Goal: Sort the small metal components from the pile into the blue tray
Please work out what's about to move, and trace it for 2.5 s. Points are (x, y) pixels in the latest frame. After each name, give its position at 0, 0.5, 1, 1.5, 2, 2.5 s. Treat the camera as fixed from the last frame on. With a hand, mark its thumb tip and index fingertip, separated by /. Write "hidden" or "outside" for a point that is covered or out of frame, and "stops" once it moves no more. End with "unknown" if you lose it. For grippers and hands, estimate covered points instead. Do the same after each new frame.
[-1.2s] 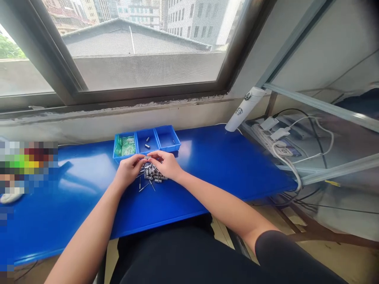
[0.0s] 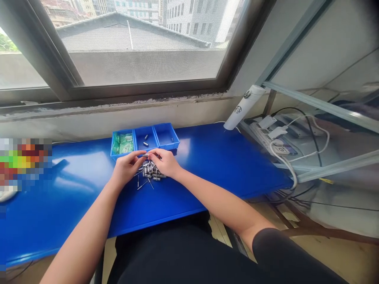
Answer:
small silver metal cylinder: (146, 155) (145, 155) (146, 155) (144, 155) (150, 147) (150, 145)
left hand: (144, 159)/(145, 153) (145, 158)/(144, 158) (145, 159)/(146, 155) (142, 157)/(144, 162) (139, 156)/(140, 150) (137, 156)/(140, 151)
right hand: (148, 154)/(145, 156) (147, 157)/(144, 156) (147, 156)/(146, 154) (145, 158)/(145, 155) (150, 151)/(150, 148) (150, 162)/(147, 162)

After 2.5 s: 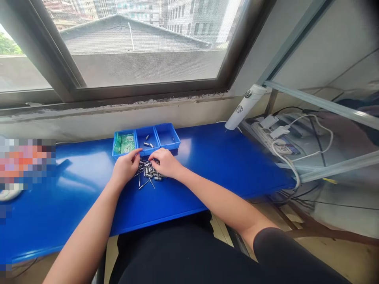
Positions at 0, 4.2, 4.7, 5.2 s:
left hand: (139, 156)/(141, 151) (150, 167)/(150, 166) (149, 166)/(150, 166) (147, 163)/(148, 164)

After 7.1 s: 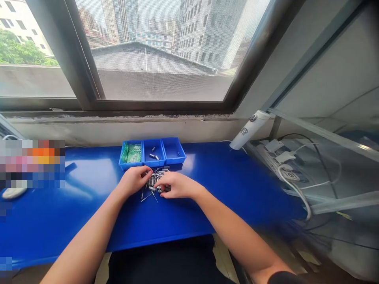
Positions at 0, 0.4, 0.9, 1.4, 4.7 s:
left hand: (151, 173)/(152, 175) (151, 173)/(152, 175) (152, 173)/(152, 175) (158, 177)/(160, 172) (155, 173)/(154, 172)
right hand: (163, 195)/(155, 190) (163, 196)/(155, 191) (164, 192)/(156, 190) (157, 177)/(164, 171) unknown

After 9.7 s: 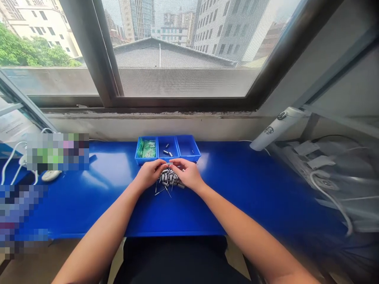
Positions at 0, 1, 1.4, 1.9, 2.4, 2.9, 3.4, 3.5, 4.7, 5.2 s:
small silver metal cylinder: (169, 164) (170, 163) (170, 163) (170, 163) (170, 163) (170, 163) (169, 163) (170, 164) (174, 159) (176, 155)
left hand: (167, 166)/(168, 166) (167, 167)/(168, 162) (167, 166)/(168, 163) (169, 168)/(169, 162) (168, 166)/(168, 162) (167, 166)/(167, 163) (169, 167)/(168, 163) (169, 167)/(168, 163) (165, 164)/(166, 162) (162, 163)/(164, 157)
right hand: (170, 166)/(169, 163) (171, 164)/(169, 163) (170, 165)/(169, 163) (170, 165)/(169, 164) (170, 165)/(169, 162) (170, 165)/(169, 163) (170, 165)/(169, 164) (169, 165)/(169, 164) (172, 161)/(172, 158) (175, 160)/(173, 155)

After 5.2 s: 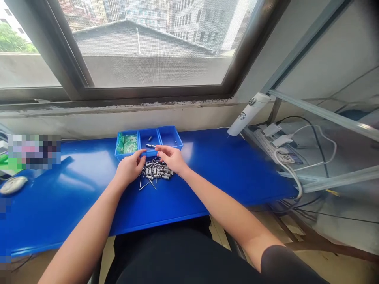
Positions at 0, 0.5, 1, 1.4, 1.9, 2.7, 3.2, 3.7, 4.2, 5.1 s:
left hand: (144, 158)/(146, 151) (144, 158)/(146, 151) (144, 158)/(147, 155) (144, 158)/(147, 156) (144, 158)/(147, 156) (144, 158)/(147, 156) (144, 158)/(147, 156) (144, 158)/(147, 156) (144, 158)/(148, 156) (147, 160)/(147, 161)
right hand: (157, 153)/(155, 149) (154, 169)/(146, 166) (149, 175)/(145, 173) (151, 174)/(146, 172) (152, 173)/(146, 173) (151, 175)/(146, 172) (151, 173)/(146, 173) (152, 169)/(145, 168) (151, 173)/(146, 172) (153, 157)/(155, 157)

